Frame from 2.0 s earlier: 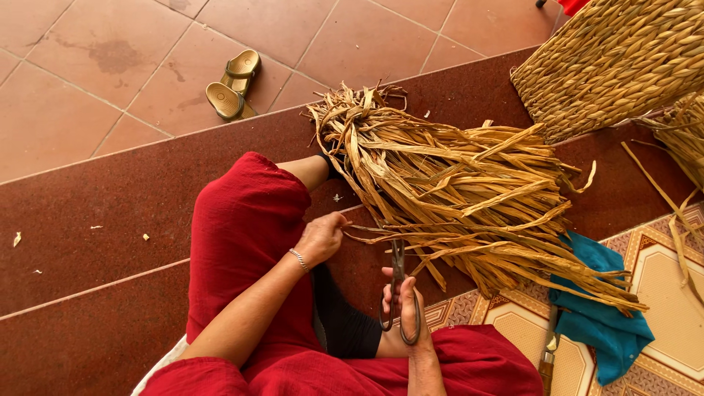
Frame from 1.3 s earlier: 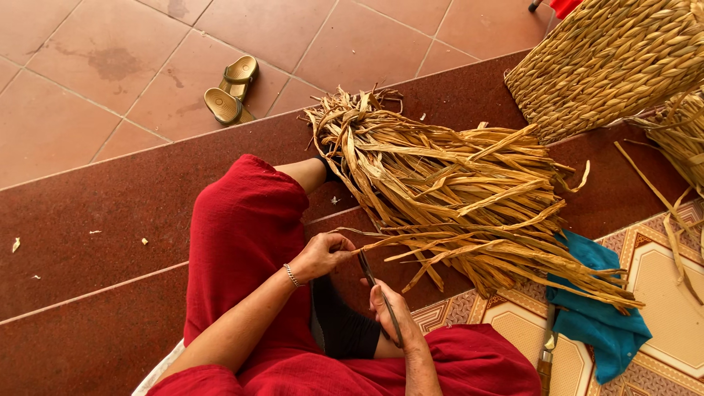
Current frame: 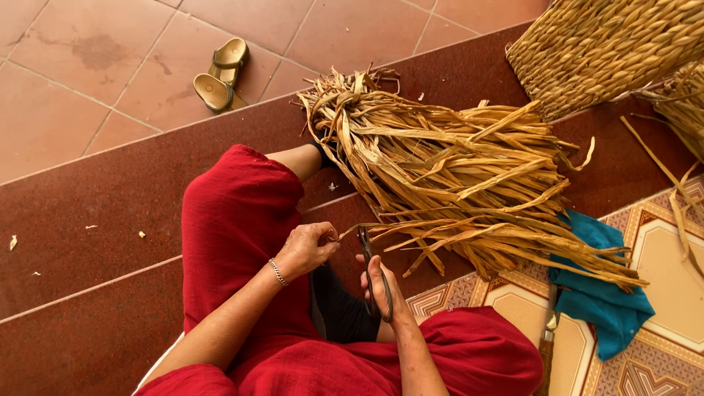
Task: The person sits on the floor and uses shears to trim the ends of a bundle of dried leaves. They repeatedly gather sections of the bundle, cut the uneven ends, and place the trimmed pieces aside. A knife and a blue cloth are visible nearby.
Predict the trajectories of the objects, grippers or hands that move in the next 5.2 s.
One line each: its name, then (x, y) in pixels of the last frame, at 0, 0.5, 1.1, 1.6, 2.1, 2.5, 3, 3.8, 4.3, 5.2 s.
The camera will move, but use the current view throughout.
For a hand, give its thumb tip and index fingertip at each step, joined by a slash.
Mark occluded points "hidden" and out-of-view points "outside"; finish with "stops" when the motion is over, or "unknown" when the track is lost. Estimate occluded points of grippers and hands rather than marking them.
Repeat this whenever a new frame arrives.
black metal shears: (372, 270) (363, 266) (415, 286) (489, 305) (589, 374) outside (510, 390) stops
blue cloth: (600, 291) (600, 291) (600, 291) (600, 291) (600, 291) (600, 291) (600, 291) (600, 291) (600, 291) (586, 274)
small bunch of long dried leaves: (506, 234) (506, 234) (506, 234) (506, 234) (513, 245) (503, 236) (523, 279) (589, 369) outside outside
left hand: (335, 244)/(333, 239) (331, 248)/(331, 246) (323, 221)/(326, 214) (334, 197)/(340, 184) (462, 257)/(472, 211) (457, 231)/(461, 215) (478, 279)/(491, 272) (439, 272)/(438, 268) (417, 252)/(418, 248) (409, 254)/(409, 251)
right hand: (377, 258)/(360, 259) (368, 253)/(346, 259) (422, 277)/(396, 270) (492, 290)/(476, 279) (561, 359)/(586, 358) outside/(528, 383) (557, 374)/(555, 366) (668, 345)/(658, 334) outside (569, 307)/(598, 276)

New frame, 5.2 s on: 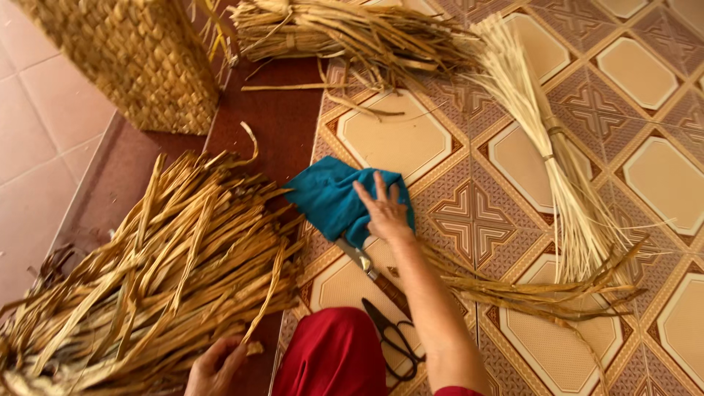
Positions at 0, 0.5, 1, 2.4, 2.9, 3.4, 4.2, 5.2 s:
black metal shears: (391, 338) (391, 338) (391, 338) (391, 338) (391, 338) (391, 338) (395, 344) (257, 390)
wooden-handled knife: (368, 267) (368, 267) (368, 267) (390, 175) (393, 166) stops
blue cloth: (347, 200) (460, 156) (563, 194) stops
small bunch of long dried leaves: (517, 295) (517, 295) (508, 294) (452, 239) stops
handful of dried leaf strips: hidden hidden hidden hidden (278, 310) outside outside outside
left hand: (244, 346)/(245, 340) (252, 339)/(249, 337) (245, 352)/(246, 341) (257, 338)/(263, 329) (272, 342)/(273, 332) (251, 352)/(248, 337) (222, 377)/(227, 369) (192, 368)/(202, 360)
right hand: (374, 223)/(358, 187) (490, 165)/(492, 147) (442, 290)/(453, 248) (405, 200)/(415, 187) (321, 260)/(318, 277) (272, 352)/(272, 345) (392, 340)/(393, 323) (273, 372)/(246, 348)

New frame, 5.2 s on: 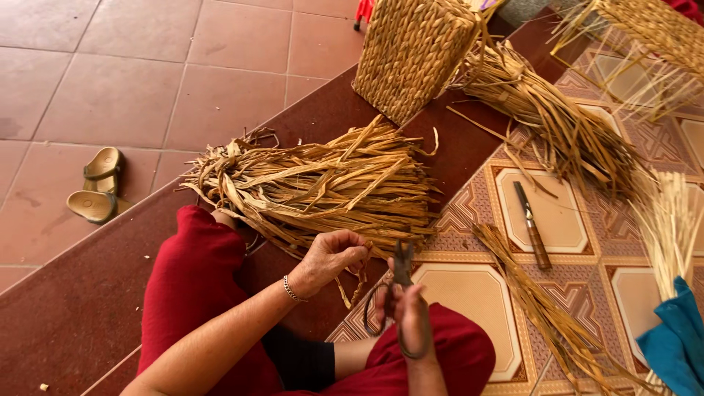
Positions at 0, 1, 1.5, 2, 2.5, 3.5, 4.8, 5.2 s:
black metal shears: (399, 291) (388, 266) (416, 261) (409, 251) (385, 259) (374, 266) (434, 268) (417, 262)
handful of dried leaf strips: (347, 288) (338, 261) (329, 256) (319, 269) (311, 287) (305, 276) (298, 264) (298, 272)
left hand: (363, 249)/(366, 249) (348, 225)/(350, 231) (370, 204)/(362, 193) (373, 274)/(362, 269) (366, 241)/(366, 235) (362, 239)/(362, 242) (375, 231)/(369, 225) (371, 242)/(363, 245)
right hand: (424, 287)/(391, 264) (388, 254)/(375, 250) (423, 249)/(402, 246) (388, 245)/(394, 240) (362, 264)/(366, 248) (369, 262)/(364, 249) (458, 265)/(425, 252) (404, 252)/(407, 246)

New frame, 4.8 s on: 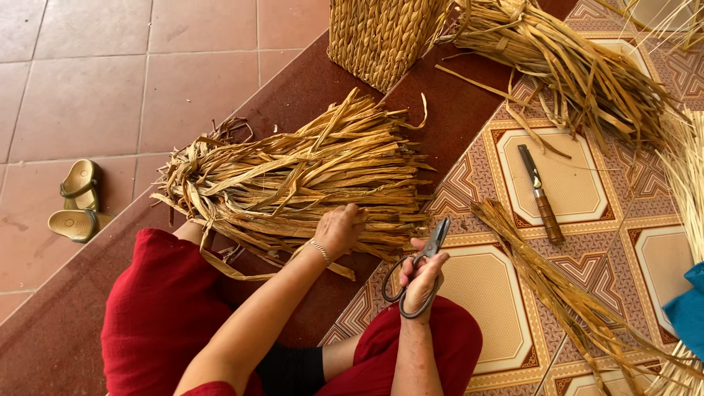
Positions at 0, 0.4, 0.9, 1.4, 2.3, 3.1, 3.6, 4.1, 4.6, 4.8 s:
black metal shears: (421, 264) (402, 257) (390, 257) (371, 265) (386, 268) (412, 255) (378, 268) (366, 273) (364, 275) (362, 276)
handful of dried leaf strips: (280, 267) (276, 281) (281, 291) (279, 286) (281, 281) (298, 263) (276, 278) stops
left hand: (360, 221)/(354, 215) (353, 237)/(345, 241) (359, 256)/(357, 247) (350, 242)/(346, 242) (342, 229)/(347, 232) (382, 227)/(372, 233) (341, 224)/(345, 232) (345, 230)/(348, 228) (349, 239)/(352, 239) (348, 238)/(352, 239)
right hand: (449, 257)/(414, 242) (389, 246)/(393, 237) (370, 254)/(377, 239) (362, 255)/(356, 242) (395, 254)/(372, 251) (407, 238)/(403, 234) (356, 264)/(359, 250) (355, 262)/(351, 247) (357, 265)/(353, 249) (356, 267)/(352, 253)

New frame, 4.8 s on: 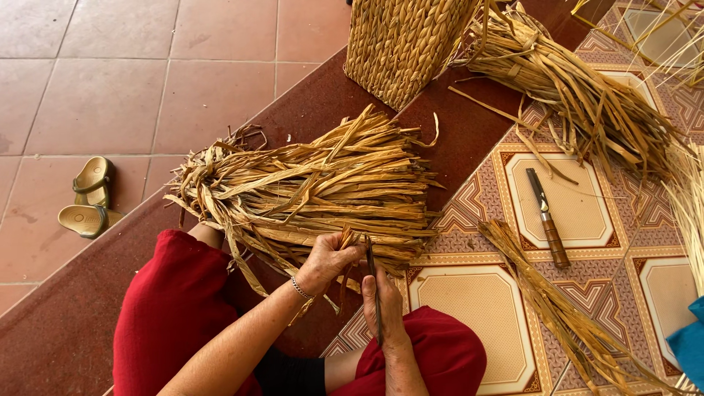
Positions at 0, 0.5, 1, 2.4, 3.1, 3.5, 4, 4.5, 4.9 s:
black metal shears: (374, 286) (427, 288) (437, 286) (379, 290) (381, 285) (448, 288) (449, 287) (395, 286) (387, 292)
handful of dried leaf strips: (288, 280) (287, 274) (303, 261) (294, 270) (292, 270) (305, 259) (311, 254) (303, 255) (297, 260)
left hand: (363, 247)/(366, 248) (351, 236)/(355, 241) (391, 240)/(393, 234) (371, 251)/(370, 257) (371, 259)/(369, 264) (399, 242)/(391, 234) (403, 242)/(402, 235) (387, 243)/(383, 252) (379, 249)/(380, 255)
right hand: (370, 276)/(365, 262) (454, 279)/(418, 264) (470, 278)/(433, 262) (373, 277)/(375, 262) (382, 276)/(373, 272) (479, 286)/(441, 264) (476, 285)/(440, 264) (392, 271)/(389, 257) (381, 278)/(382, 260)

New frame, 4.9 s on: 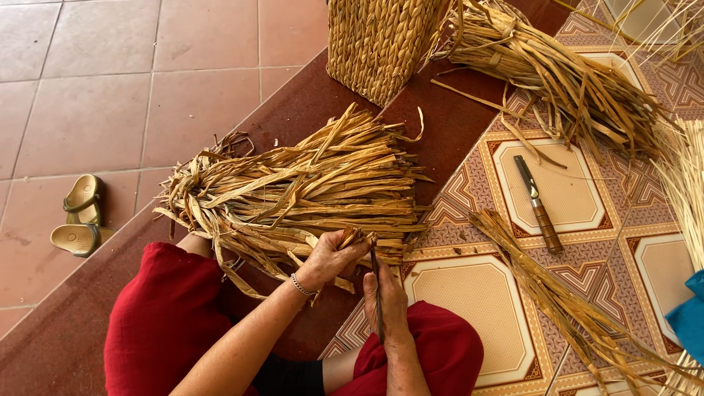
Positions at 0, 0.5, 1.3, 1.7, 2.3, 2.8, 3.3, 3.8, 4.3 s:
black metal shears: (377, 286) (372, 282) (435, 280) (456, 286) (386, 282) (383, 283) (385, 286) (384, 257) (373, 239)
handful of dried leaf strips: (286, 261) (284, 259) (283, 258) (297, 263) (290, 255) (288, 257) (291, 257) (288, 251) (305, 257)
left hand: (368, 243)/(369, 249) (364, 244)/(364, 250) (354, 230)/(356, 232) (380, 263)/(383, 254) (376, 238)/(370, 240) (373, 242)/(371, 247) (375, 249)/(372, 257) (368, 243)/(369, 239) (411, 284)/(397, 269)
right hand: (370, 272)/(372, 254) (367, 275)/(366, 271) (465, 277)/(424, 258) (490, 284)/(452, 260) (384, 268)/(381, 258) (380, 270)/(377, 269) (381, 273)/(379, 267) (372, 260)/(395, 246) (365, 294)/(370, 273)

